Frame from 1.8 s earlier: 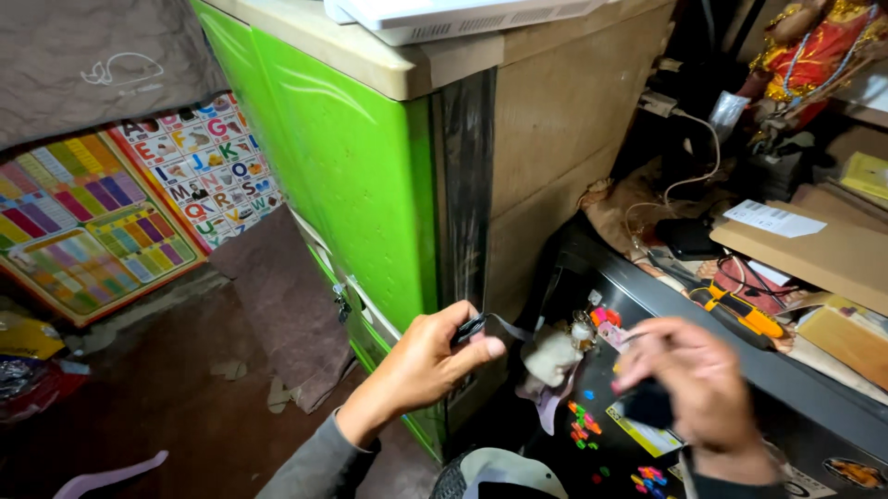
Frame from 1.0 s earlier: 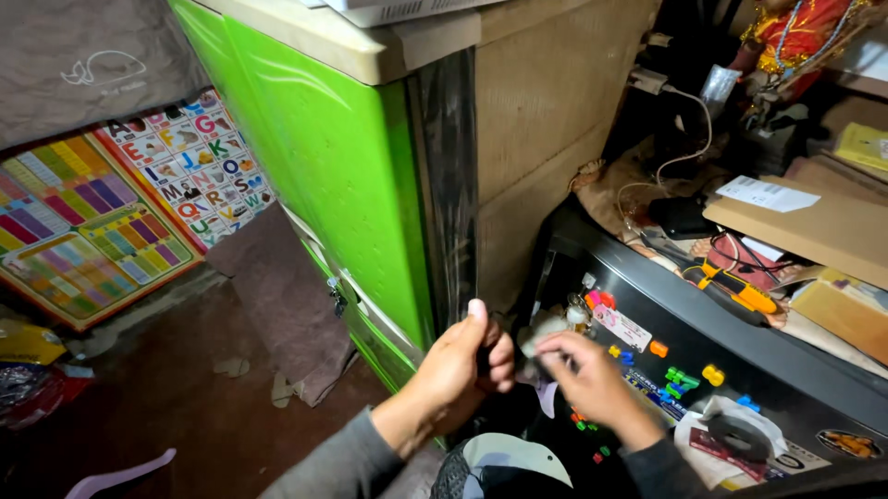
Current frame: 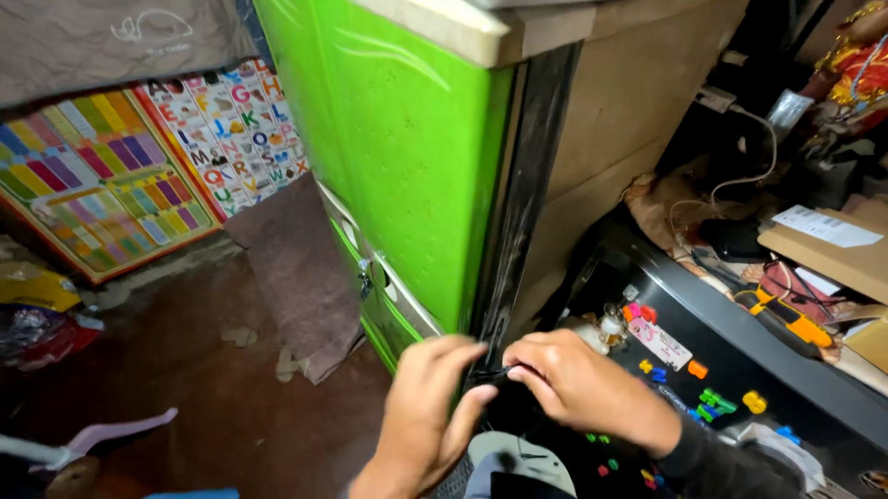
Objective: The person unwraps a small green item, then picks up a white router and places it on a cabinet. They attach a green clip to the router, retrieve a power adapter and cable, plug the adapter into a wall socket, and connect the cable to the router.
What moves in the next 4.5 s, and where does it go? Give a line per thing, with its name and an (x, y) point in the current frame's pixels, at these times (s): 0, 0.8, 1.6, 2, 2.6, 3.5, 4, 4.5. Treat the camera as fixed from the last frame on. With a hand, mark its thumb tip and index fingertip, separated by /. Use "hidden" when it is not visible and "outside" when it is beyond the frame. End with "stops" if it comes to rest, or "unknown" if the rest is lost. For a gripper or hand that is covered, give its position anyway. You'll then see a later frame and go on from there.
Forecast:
black power adapter with cable: (491, 374) (535, 392) (522, 348) (527, 354) (519, 351) (479, 305) (487, 330) (490, 347)
left hand: (483, 371)/(472, 358) (518, 391)/(498, 407) (504, 363)/(505, 362) (499, 363)/(509, 394) (497, 349)/(492, 358) (459, 316)/(470, 330) (474, 344)/(471, 342) (474, 354)/(467, 346)
right hand: (513, 371)/(512, 362) (549, 349)/(552, 339) (573, 310)/(581, 312) (556, 303)/(561, 304) (538, 343)/(551, 330) (498, 354)/(507, 350) (487, 315)/(483, 313) (485, 314)/(486, 309)

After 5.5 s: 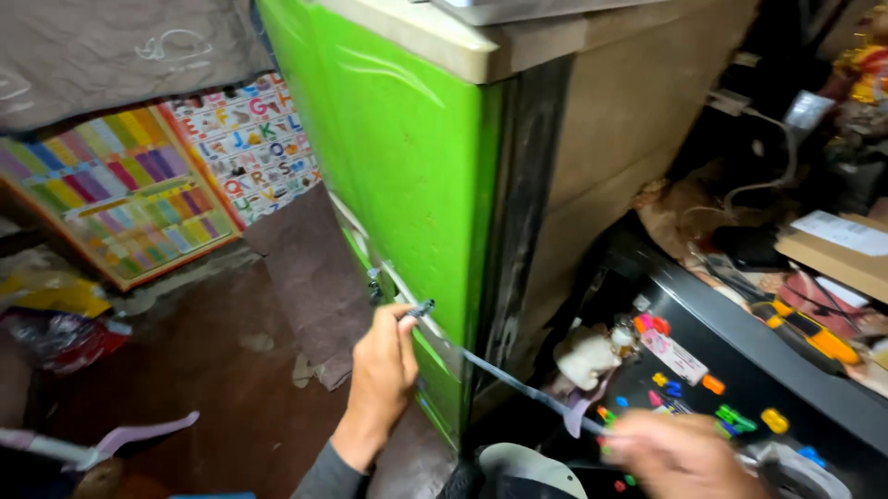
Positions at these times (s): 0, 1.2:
black power adapter with cable: (479, 362) (385, 299)
left hand: (411, 321)/(411, 309) (378, 307)/(379, 310)
right hand: (622, 451)/(619, 442) (678, 418)/(680, 392)

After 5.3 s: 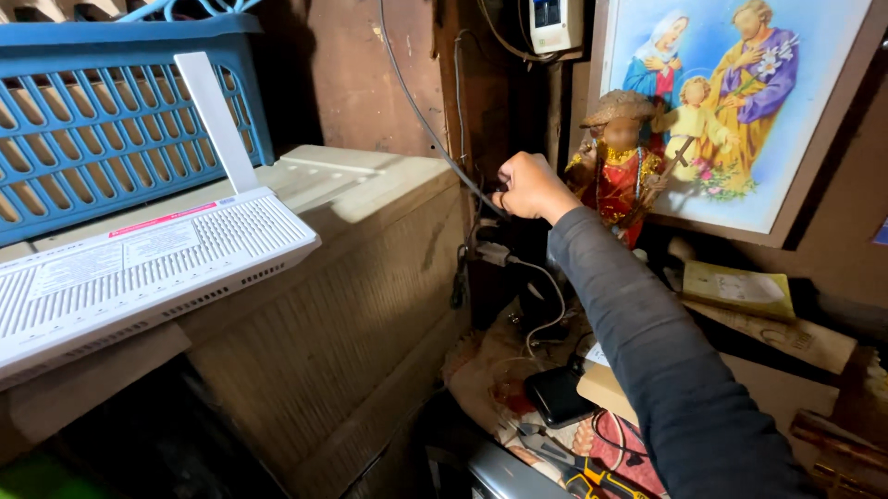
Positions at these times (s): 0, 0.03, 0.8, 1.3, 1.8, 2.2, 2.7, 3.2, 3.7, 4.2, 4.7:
black power adapter with cable: (501, 191) (501, 192) (514, 306) (491, 220) (390, 97) (382, 58) (311, 32) (404, 195) (271, 116) (260, 168) (206, 265)
white router with two antennas: (139, 277) (139, 277) (139, 277) (139, 277) (139, 277) (139, 277) (139, 277) (139, 277) (139, 277) (115, 274) (122, 264)
right hand: (493, 199)/(510, 191) (492, 199)/(510, 190) (444, 153)/(422, 119) (544, 27)/(539, 10) (397, 101)/(389, 100) (481, 117)/(479, 113) (454, 123)/(466, 130) (411, 26)/(407, 23) outside/(184, 55) (245, 134)/(258, 163) (198, 291)/(184, 287)

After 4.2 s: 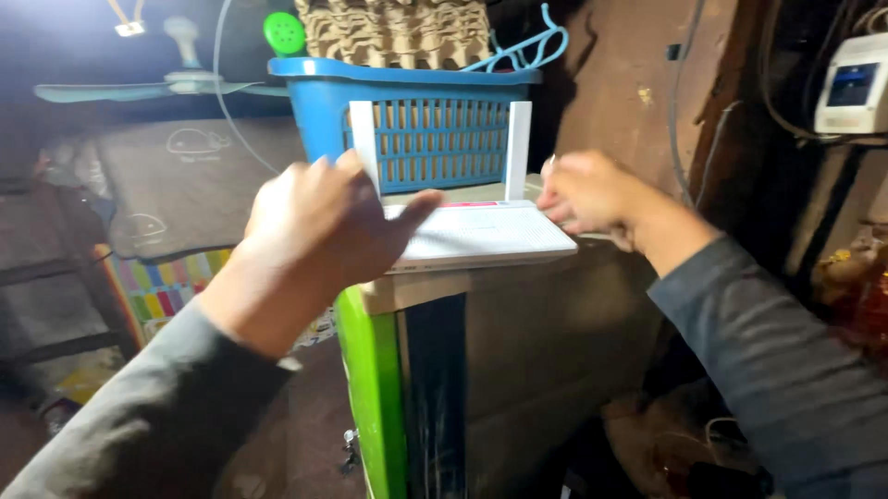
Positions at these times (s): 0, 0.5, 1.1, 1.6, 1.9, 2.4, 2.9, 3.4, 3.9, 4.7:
black power adapter with cable: (549, 187) (530, 242) (624, 208) (504, 226) (456, 210) (447, 208) (442, 212) (433, 215) (437, 216) (495, 190)
white router with two antennas: (465, 231) (442, 228) (462, 231) (369, 244) (356, 247) (353, 253) (351, 258) (352, 255) (359, 256) (461, 235)
left hand: (439, 201)/(377, 191) (379, 210)/(351, 218) (451, 281)/(463, 231) (338, 305)/(351, 250) (316, 317)/(325, 258) (318, 317)/(326, 263) (320, 320)/(328, 267) (321, 316)/(330, 265) (331, 318)/(341, 263) (530, 266)/(525, 252)
right hand: (551, 161)/(548, 183) (522, 257)/(503, 253) (613, 223)/(605, 205) (484, 229)/(484, 223) (453, 212)/(458, 211) (443, 208)/(444, 206) (442, 211)/(445, 210) (440, 207)/(440, 217) (442, 194)/(441, 208) (574, 226)/(566, 245)

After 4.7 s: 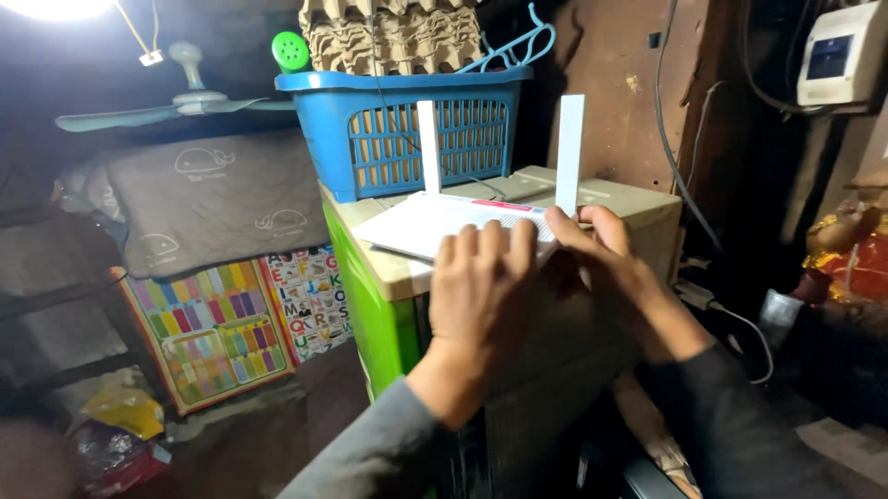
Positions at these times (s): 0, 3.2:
left hand: (520, 250)/(515, 238) outside
right hand: (557, 213)/(553, 231) outside

